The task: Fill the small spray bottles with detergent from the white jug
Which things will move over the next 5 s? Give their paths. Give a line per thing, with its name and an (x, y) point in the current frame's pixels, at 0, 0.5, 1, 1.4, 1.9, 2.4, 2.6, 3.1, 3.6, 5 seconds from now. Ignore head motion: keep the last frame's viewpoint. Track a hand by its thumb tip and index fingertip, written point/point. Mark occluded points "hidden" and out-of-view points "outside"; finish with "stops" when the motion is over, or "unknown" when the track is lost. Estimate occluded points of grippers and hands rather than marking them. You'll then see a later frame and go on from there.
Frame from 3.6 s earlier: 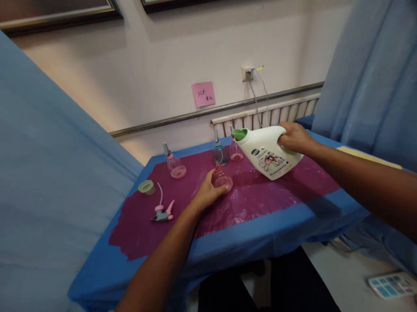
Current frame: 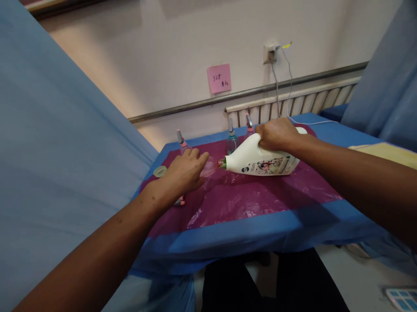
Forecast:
white detergent jug: (263, 156) (264, 156) (264, 156) (264, 155) (264, 155) (265, 154) (265, 154) (265, 153) (266, 152) (275, 150)
clear pink bottle: (208, 167) (208, 165) (209, 165) (210, 164) (210, 163) (211, 162) (211, 162) (212, 159) (213, 157) (224, 143)
left hand: (199, 177)/(209, 159) (198, 173)/(206, 158) (199, 172)/(206, 157) (199, 171)/(207, 156) (199, 171)/(208, 157) (199, 169)/(208, 157) (198, 167)/(208, 156) (198, 163)/(209, 152) (199, 160)/(211, 151) (215, 143)/(225, 137)
right hand: (259, 140)/(258, 137) (260, 139)/(259, 136) (261, 139)/(259, 136) (260, 138)/(259, 136) (259, 139)/(256, 135) (259, 139)/(257, 135) (259, 138)/(258, 135) (260, 136)/(258, 134) (260, 136)/(258, 133) (272, 132)/(271, 130)

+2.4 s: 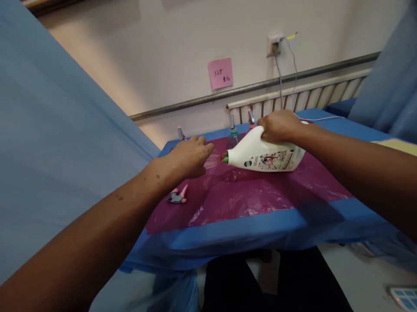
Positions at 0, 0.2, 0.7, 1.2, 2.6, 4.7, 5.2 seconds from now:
white detergent jug: (267, 151) (267, 151) (268, 150) (268, 149) (278, 146) (311, 136) (291, 142)
clear pink bottle: (212, 159) (212, 159) (213, 156) (214, 154) (225, 139) (230, 155) (233, 162)
left hand: (199, 166)/(209, 154) (199, 165)/(209, 153) (199, 161)/(210, 149) (200, 157)/(212, 148) (215, 140)/(226, 134) (234, 164)/(224, 147) (240, 171)/(227, 156)
right hand: (262, 135)/(259, 132) (261, 134)/(260, 131) (262, 133)/(261, 130) (263, 132)/(261, 129) (275, 128)/(274, 126) (341, 137)/(341, 134) unknown

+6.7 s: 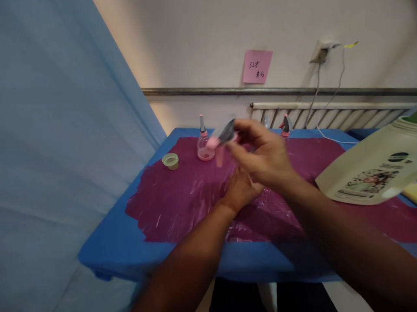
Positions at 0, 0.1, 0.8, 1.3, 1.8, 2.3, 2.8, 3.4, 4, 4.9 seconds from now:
clear pink bottle: hidden hidden (258, 168) (261, 166) (262, 167) (264, 169) (269, 170) stops
pink and grey spray head: (223, 137) (253, 115) (267, 144) (276, 142) (277, 146) (268, 146) (268, 144) (268, 145) (268, 145) (265, 151)
right hand: (227, 144)/(224, 129) (247, 130)/(249, 114) (259, 150)/(261, 145) (268, 150)/(267, 146) (271, 156)/(266, 152) (265, 156)/(269, 149) (261, 159)/(264, 152) (270, 156)/(269, 140) (263, 159)/(267, 141) (265, 161)/(271, 137)

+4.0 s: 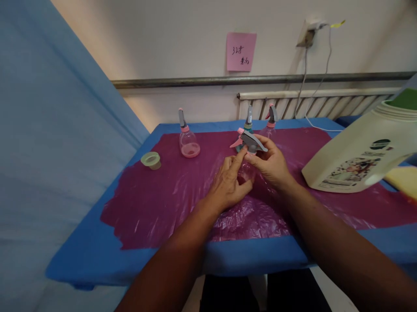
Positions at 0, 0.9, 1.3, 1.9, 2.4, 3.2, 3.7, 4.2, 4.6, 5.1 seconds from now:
clear pink bottle: (246, 171) (246, 171) (245, 172) (244, 172) (246, 167) (222, 144) stops
pink and grey spray head: (250, 141) (247, 147) (248, 148) (247, 148) (259, 138) (226, 118) stops
clear pink bottle: (189, 145) (189, 145) (189, 145) (189, 145) (189, 145) (189, 145) (189, 145) (190, 149) (203, 160) (245, 170)
pink and grey spray head: (182, 120) (182, 120) (182, 120) (182, 120) (182, 120) (182, 120) (182, 120) (184, 122) (206, 129) (252, 140)
left hand: (249, 181)/(246, 147) (248, 182)/(246, 151) (249, 180)/(235, 143) (249, 181)/(233, 143) (246, 177)/(235, 145) (230, 165)/(232, 161) (230, 161)/(230, 158) (216, 164)/(222, 160) (213, 165)/(218, 162) (245, 175)/(236, 149)
right hand: (245, 156)/(250, 137) (247, 158)/(253, 131) (248, 158)/(254, 131) (249, 158)/(253, 130) (249, 153)/(259, 135) (217, 128)/(225, 122) (212, 126)/(217, 111) (182, 135)/(186, 128) (200, 145)/(207, 138) (242, 155)/(247, 148)

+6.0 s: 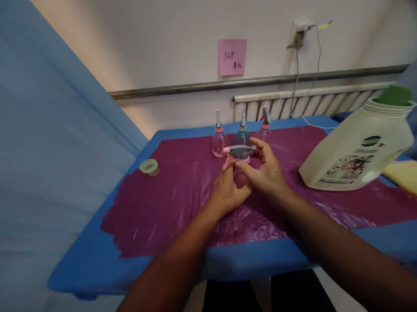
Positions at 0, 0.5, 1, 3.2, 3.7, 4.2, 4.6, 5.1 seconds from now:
white detergent jug: (353, 148) (353, 148) (353, 148) (353, 148) (346, 151) (353, 149) (329, 147) (309, 152)
pink and grey spray head: (238, 153) (246, 158) (258, 150) (162, 205) stops
left hand: (251, 183)/(246, 162) (251, 183)/(244, 161) (251, 185)/(244, 163) (252, 188)/(238, 164) (246, 184)/(234, 156) (247, 185)/(235, 160) stops
right hand: (239, 164)/(249, 138) (240, 162)/(250, 136) (246, 157)/(247, 146) (299, 188)/(297, 174) (358, 152)/(369, 145) (385, 135)/(381, 137) (362, 130)/(358, 131) (330, 134)/(327, 135)

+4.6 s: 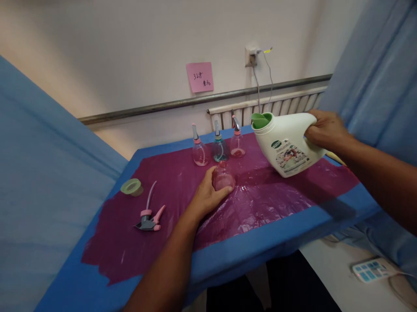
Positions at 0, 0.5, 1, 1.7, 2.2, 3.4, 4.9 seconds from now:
white detergent jug: (288, 144) (275, 150) (266, 154) (266, 154) (267, 155) (262, 157) (262, 158)
clear pink bottle: (224, 178) (224, 178) (223, 179) (204, 178) (200, 175) (199, 169) (201, 164)
left hand: (230, 188)/(218, 167) (232, 189)/(218, 167) (231, 188)/(217, 166) (209, 182)/(199, 170) (206, 188)/(194, 162) (195, 186)/(198, 158) (187, 178)/(197, 153)
right hand: (305, 128)/(302, 129) (286, 134)/(284, 135) (271, 135)/(273, 135) (272, 135)/(272, 134) (271, 136)/(271, 135) (265, 139)/(262, 136) (260, 140)/(259, 138)

